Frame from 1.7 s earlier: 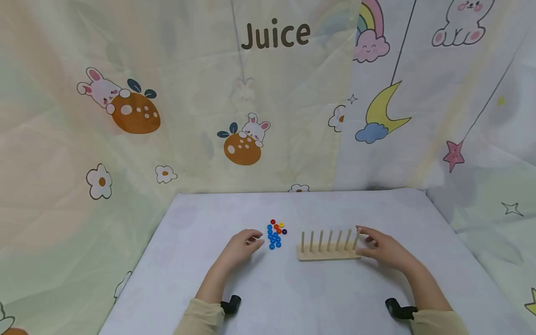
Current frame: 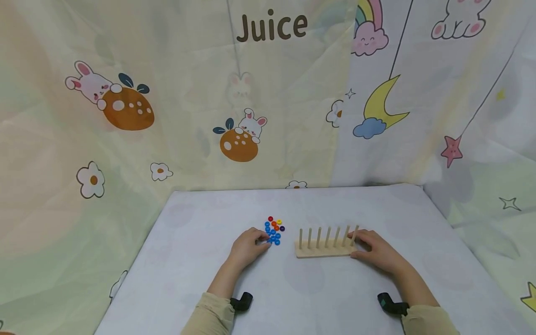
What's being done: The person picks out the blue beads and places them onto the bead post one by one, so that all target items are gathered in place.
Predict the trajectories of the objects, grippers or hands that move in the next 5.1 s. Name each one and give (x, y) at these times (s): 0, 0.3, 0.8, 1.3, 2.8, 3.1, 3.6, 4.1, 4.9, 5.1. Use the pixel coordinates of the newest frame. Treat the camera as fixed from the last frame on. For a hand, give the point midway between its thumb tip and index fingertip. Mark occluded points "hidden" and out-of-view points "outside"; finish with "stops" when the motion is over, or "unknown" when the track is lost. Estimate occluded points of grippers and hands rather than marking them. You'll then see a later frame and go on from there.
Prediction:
blue bead: (270, 242) (269, 240) (271, 231) (287, 222) (301, 238) (300, 242) (300, 247) stops
left hand: (271, 243) (271, 243) (273, 234) (290, 224) (303, 240) (303, 245) (302, 248) (302, 249) (275, 242) (275, 243)

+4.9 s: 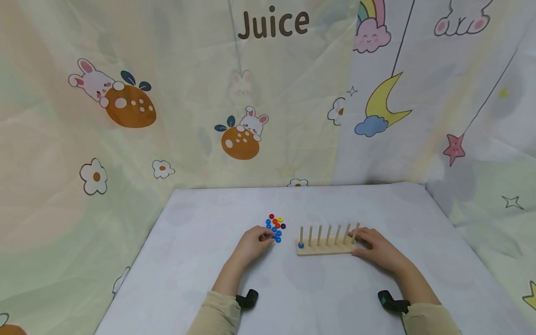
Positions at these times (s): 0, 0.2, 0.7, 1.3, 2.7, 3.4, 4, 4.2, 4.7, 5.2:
blue bead: (274, 236) (274, 236) (273, 236) (273, 235) (280, 222) (299, 222) (301, 227) (302, 230) (302, 234) (301, 240)
left hand: (276, 240) (276, 241) (275, 238) (276, 238) (283, 224) (303, 225) (305, 229) (305, 232) (305, 236) (304, 241)

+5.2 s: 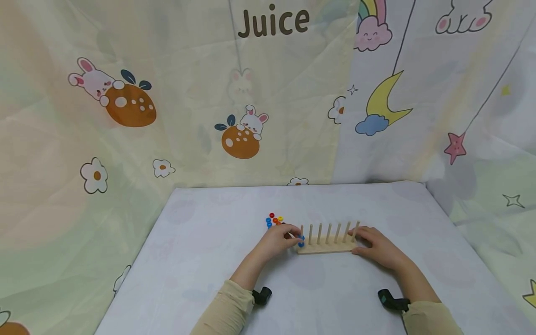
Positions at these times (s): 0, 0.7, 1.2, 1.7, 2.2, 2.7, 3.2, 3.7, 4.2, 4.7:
blue bead: (279, 239) (279, 239) (279, 239) (279, 239) (280, 237) (281, 239) (281, 238) (284, 232) (289, 223) (298, 220)
left hand: (304, 240) (304, 245) (292, 237) (280, 238) (282, 240) (284, 240) (284, 241) (288, 234) (294, 225) (302, 223)

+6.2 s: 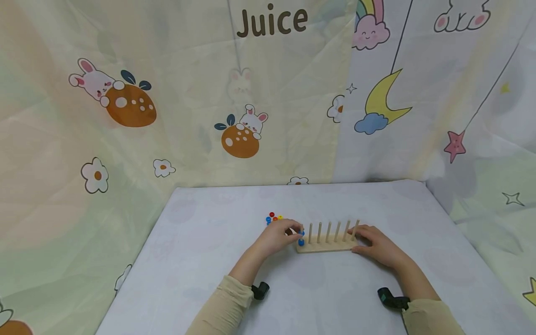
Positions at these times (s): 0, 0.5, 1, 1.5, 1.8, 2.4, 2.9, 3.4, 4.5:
left hand: (305, 236) (304, 241) (304, 242) (303, 241) (296, 239) (280, 235) stops

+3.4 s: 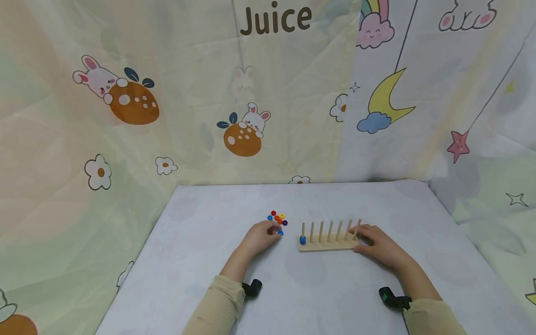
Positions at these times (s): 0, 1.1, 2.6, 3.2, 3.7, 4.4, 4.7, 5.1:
blue bead: (281, 233) (281, 231) (302, 219) (303, 226) (303, 234) stops
left hand: (283, 235) (285, 234) (305, 222) (307, 227) (306, 235) (303, 238) (293, 234) (277, 228)

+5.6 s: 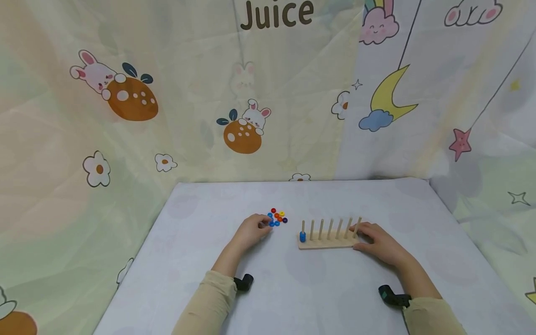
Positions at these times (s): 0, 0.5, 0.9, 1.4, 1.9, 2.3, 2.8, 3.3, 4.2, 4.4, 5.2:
blue bead: (272, 224) (272, 225) (273, 225) (272, 225) (275, 221) (285, 215) (297, 216) (303, 219) (303, 229) stops
left hand: (274, 226) (275, 228) (275, 228) (275, 226) (278, 223) (289, 218) (303, 219) (307, 221) (307, 231) (306, 234) (292, 233)

